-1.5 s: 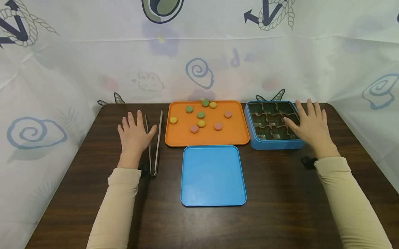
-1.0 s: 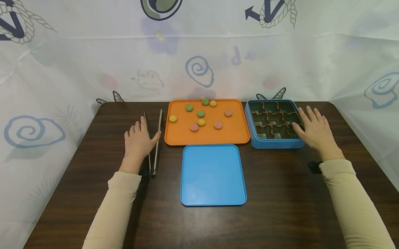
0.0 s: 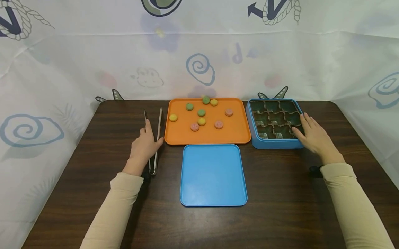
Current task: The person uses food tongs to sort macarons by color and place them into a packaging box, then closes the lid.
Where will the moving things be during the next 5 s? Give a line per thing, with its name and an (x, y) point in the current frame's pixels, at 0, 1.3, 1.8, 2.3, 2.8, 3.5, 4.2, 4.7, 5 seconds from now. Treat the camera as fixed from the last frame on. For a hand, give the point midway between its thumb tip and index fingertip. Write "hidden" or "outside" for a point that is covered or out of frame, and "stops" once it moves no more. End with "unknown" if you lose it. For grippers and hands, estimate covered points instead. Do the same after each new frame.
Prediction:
metal food tongs: (153, 142) (155, 125) (161, 127) (163, 127) (161, 126) (161, 125) (187, 113) (221, 111) (232, 111)
left hand: (150, 128) (150, 122) (158, 124) (159, 125) (159, 125) (160, 123) (188, 110) (219, 109) (231, 110)

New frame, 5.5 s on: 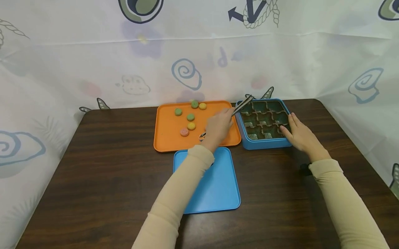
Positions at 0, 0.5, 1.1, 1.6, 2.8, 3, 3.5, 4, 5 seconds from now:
metal food tongs: (231, 116) (233, 116) (230, 120) (218, 123) (160, 120) (160, 121) (162, 121) (164, 121) (167, 123)
left hand: (229, 114) (231, 114) (230, 116) (218, 119) (158, 118) (159, 119) (160, 119) (163, 119) (164, 122)

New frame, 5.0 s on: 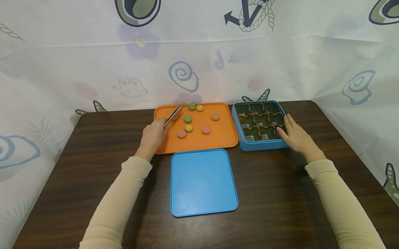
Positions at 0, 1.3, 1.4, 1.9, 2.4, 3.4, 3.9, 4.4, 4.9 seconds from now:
metal food tongs: (165, 125) (213, 120) (218, 122) (230, 129) (231, 128) (213, 131) (183, 137) (161, 144) (157, 146)
left hand: (162, 124) (210, 120) (215, 122) (227, 129) (228, 129) (214, 128) (183, 134) (164, 140) (159, 142)

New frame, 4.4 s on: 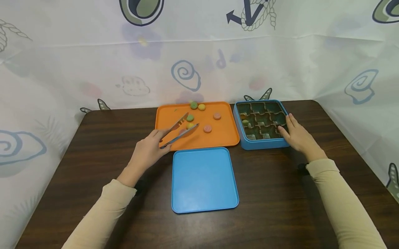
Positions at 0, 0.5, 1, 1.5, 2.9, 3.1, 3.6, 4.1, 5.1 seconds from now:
metal food tongs: (163, 142) (159, 143) (160, 141) (161, 141) (165, 133) (171, 129) (196, 125) (218, 130) (228, 132)
pink macaron: (183, 131) (183, 131) (183, 131) (183, 131) (188, 122) (196, 119) (220, 117) (242, 124) (250, 138)
left hand: (166, 137) (161, 140) (162, 139) (163, 139) (167, 132) (174, 128) (198, 125) (218, 130) (228, 132)

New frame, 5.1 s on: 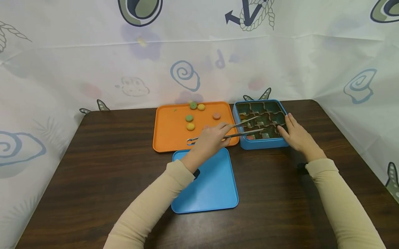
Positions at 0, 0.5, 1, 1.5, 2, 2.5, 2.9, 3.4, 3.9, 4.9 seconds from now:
metal food tongs: (227, 132) (213, 129) (192, 123) (174, 122) (168, 124) (169, 125) (169, 126) (170, 126) (175, 117) (229, 109)
left hand: (227, 132) (214, 126) (194, 120) (175, 119) (170, 122) (170, 124) (171, 124) (172, 125) (176, 116) (228, 108)

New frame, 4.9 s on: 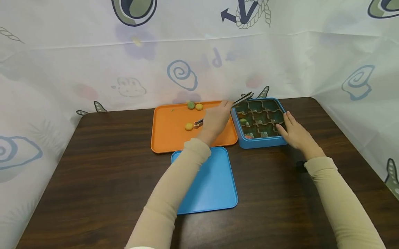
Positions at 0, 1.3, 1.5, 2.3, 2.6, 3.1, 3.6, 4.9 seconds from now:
metal food tongs: (227, 108) (235, 115) (229, 118) (185, 133) (175, 136) (166, 136) (169, 135) (173, 136)
left hand: (226, 107) (235, 113) (229, 116) (188, 131) (177, 134) (168, 134) (170, 134) (174, 134)

